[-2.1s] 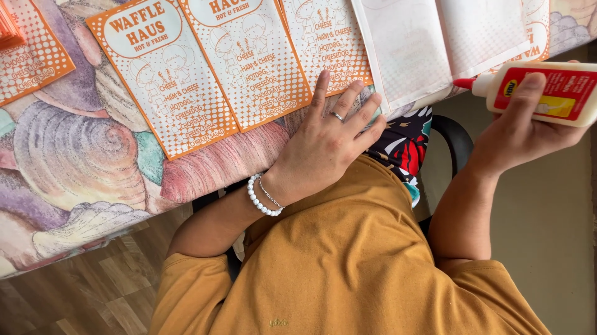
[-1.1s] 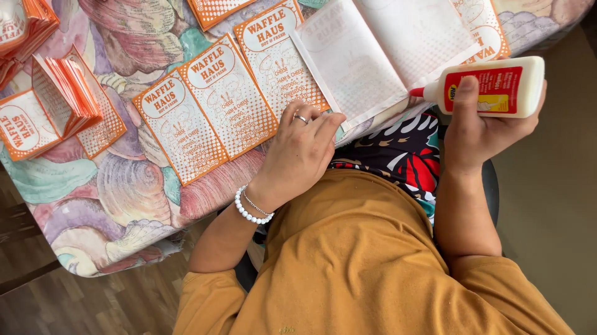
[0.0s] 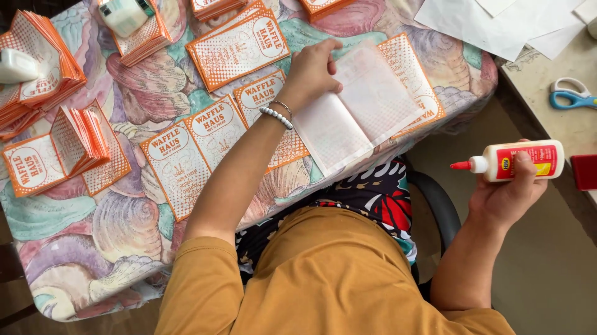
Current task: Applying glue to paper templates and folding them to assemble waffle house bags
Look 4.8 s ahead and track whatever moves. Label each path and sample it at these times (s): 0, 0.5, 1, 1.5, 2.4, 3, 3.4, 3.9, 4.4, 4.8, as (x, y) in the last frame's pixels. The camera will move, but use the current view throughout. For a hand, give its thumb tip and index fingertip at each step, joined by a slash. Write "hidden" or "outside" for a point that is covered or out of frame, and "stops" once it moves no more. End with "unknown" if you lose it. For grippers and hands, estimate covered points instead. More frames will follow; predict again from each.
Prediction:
white glue bottle with red nozzle: (518, 161) (513, 162) (490, 144) (433, 146) (350, 171) (353, 176) (357, 176) (393, 161) (412, 143) (407, 150)
Waffle Haus paper bag template: (354, 106) (368, 100) (337, 123) (302, 128) (298, 122) (295, 123) (296, 126) (300, 128) stops
left hand: (339, 91)/(342, 53) (338, 64)/(333, 60) (289, 128)/(279, 122) (274, 154)/(269, 139) (303, 179)/(299, 166) (296, 175)/(297, 164) stops
right hand: (522, 156)/(523, 146) (518, 156)/(519, 151) (490, 139)/(500, 127) (430, 140)/(439, 134) (338, 166)/(355, 149) (342, 171)/(373, 157) (350, 172)/(379, 161) (385, 158)/(418, 154) (407, 136)/(432, 131) (400, 141)/(425, 136)

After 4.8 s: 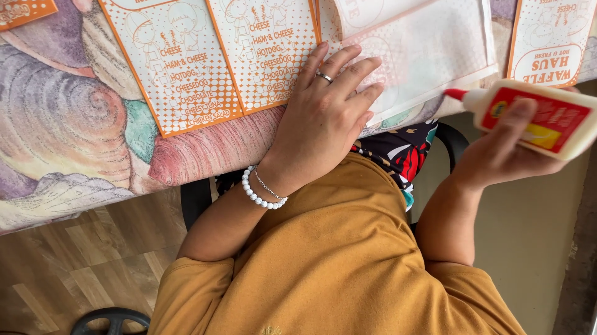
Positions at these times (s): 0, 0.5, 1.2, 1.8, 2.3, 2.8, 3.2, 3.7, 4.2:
white glue bottle with red nozzle: (530, 117) (548, 109) (556, 104) (531, 113) (520, 118) (451, 141) (592, 107) outside outside
Waffle Haus paper bag template: (415, 39) (414, 42) (414, 40) (413, 45) (418, 47) (414, 48) (413, 35) (439, 3) outside
left hand: (368, 110)/(381, 90) (368, 110)/(381, 90) (369, 110)/(380, 91) (368, 110)/(378, 90) (369, 112)/(380, 90) (369, 112)/(380, 91) (365, 106)/(380, 92) (389, 2)/outside outside
right hand: (528, 103)/(575, 107) (551, 93)/(592, 101) (561, 91)/(590, 100) (548, 101)/(573, 111) (521, 109)/(572, 119) (442, 132)/(503, 144) outside outside outside

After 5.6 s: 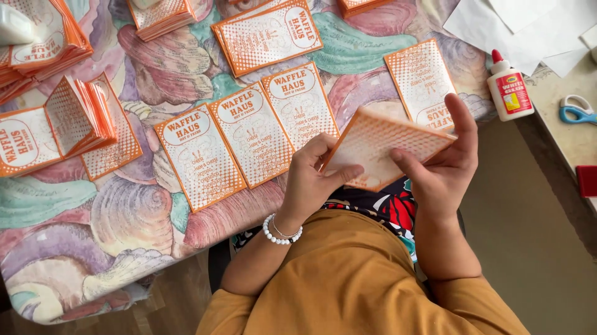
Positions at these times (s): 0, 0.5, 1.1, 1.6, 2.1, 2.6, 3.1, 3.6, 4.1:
Waffle Haus paper bag template: (384, 149) (367, 163) (367, 171) (365, 176) (364, 173) (367, 183) (356, 194) (358, 197) (352, 177)
left hand: (363, 166)/(346, 154) (353, 151)/(346, 144) (348, 149)/(343, 142) (341, 151)/(341, 146) (339, 161)/(338, 157) (346, 172)/(344, 167) (337, 187)/(335, 184) (344, 191)/(337, 192) (366, 189)/(352, 142)
right hand: (395, 156)/(454, 101) (402, 149)/(473, 104) (405, 144)/(463, 104) (404, 149)/(449, 107) (403, 156)/(429, 121) (373, 184)/(390, 150) (382, 178)/(385, 177) (396, 171)/(399, 172) (366, 162)/(368, 155)

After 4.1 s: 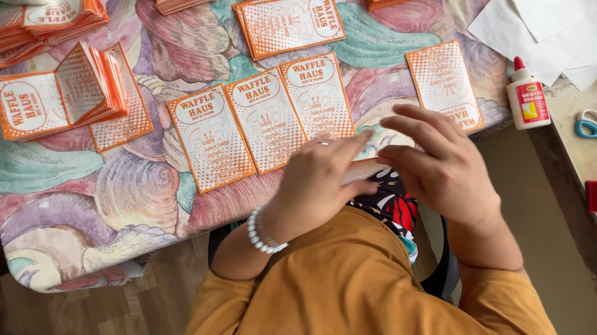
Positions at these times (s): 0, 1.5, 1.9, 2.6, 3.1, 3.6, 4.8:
Waffle Haus paper bag template: (366, 170) (344, 192) (364, 196) (366, 149) (365, 130) (364, 139) (360, 145)
left hand: (378, 184)/(368, 136) (334, 184)/(336, 161) (332, 181)/(333, 177) (306, 141)/(310, 139) (314, 132)/(312, 127) (315, 138)/(314, 131) (354, 177)/(350, 141)
right hand: (382, 156)/(385, 150) (355, 190)/(376, 153) (388, 200)/(392, 176) (400, 136)/(426, 105) (400, 114)/(425, 85) (406, 122)/(441, 85) (358, 154)/(351, 127)

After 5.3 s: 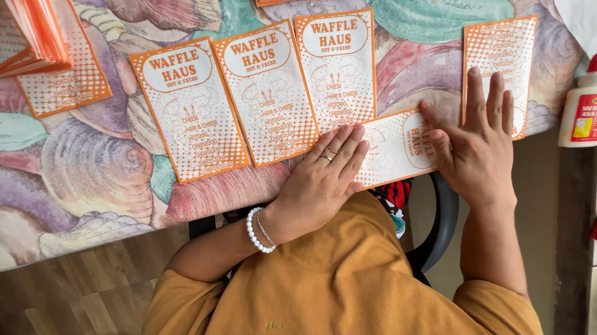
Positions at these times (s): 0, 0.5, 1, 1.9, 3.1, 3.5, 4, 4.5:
Waffle Haus paper bag template: (387, 149) (382, 149) (387, 162) (520, 82) (499, 84) (504, 82) outside hidden
Waffle Haus paper bag template: (337, 72) (337, 72) (337, 72) (346, 84) (363, 104) stops
stack of Waffle Haus paper bags: (499, 74) (499, 74) (499, 74) (499, 74) (499, 74) (495, 91) outside (563, 61)
left hand: (363, 184)/(368, 141) (362, 185)/(366, 141) (381, 203)/(374, 156) (366, 146)/(367, 136) (443, 152)/(465, 135) (475, 116)/(483, 111) (570, 84)/(551, 74) (490, 133)/(502, 88)
right hand: (429, 134)/(420, 102) (420, 142)/(404, 109) (388, 190)/(399, 165) (554, 76)/(538, 70) (508, 139)/(509, 123) (534, 131)/(519, 128) (591, 103)/outside (552, 85)/(576, 69)

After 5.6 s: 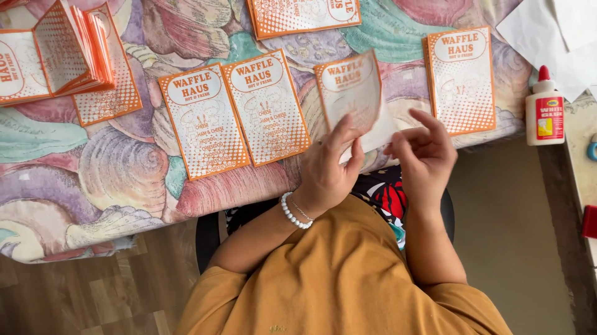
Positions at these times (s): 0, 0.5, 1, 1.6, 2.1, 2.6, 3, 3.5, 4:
white glue bottle with red nozzle: (545, 114) (545, 114) (545, 114) (549, 109) (496, 121) (437, 135) (383, 147) (385, 156) (371, 161)
Waffle Haus paper bag template: (353, 100) (365, 97) (365, 96) (363, 98) (366, 94) (361, 93) (354, 94) stops
left hand: (359, 140)/(350, 113) (330, 156)/(343, 126) (320, 158)/(327, 147) (306, 170)/(318, 159) (313, 174)/(323, 158) (311, 172)/(324, 156) (304, 175)/(324, 160) stops
right hand: (397, 134)/(412, 112) (435, 121)/(449, 99) (424, 135)/(422, 120) (528, 123)/(555, 115) unknown

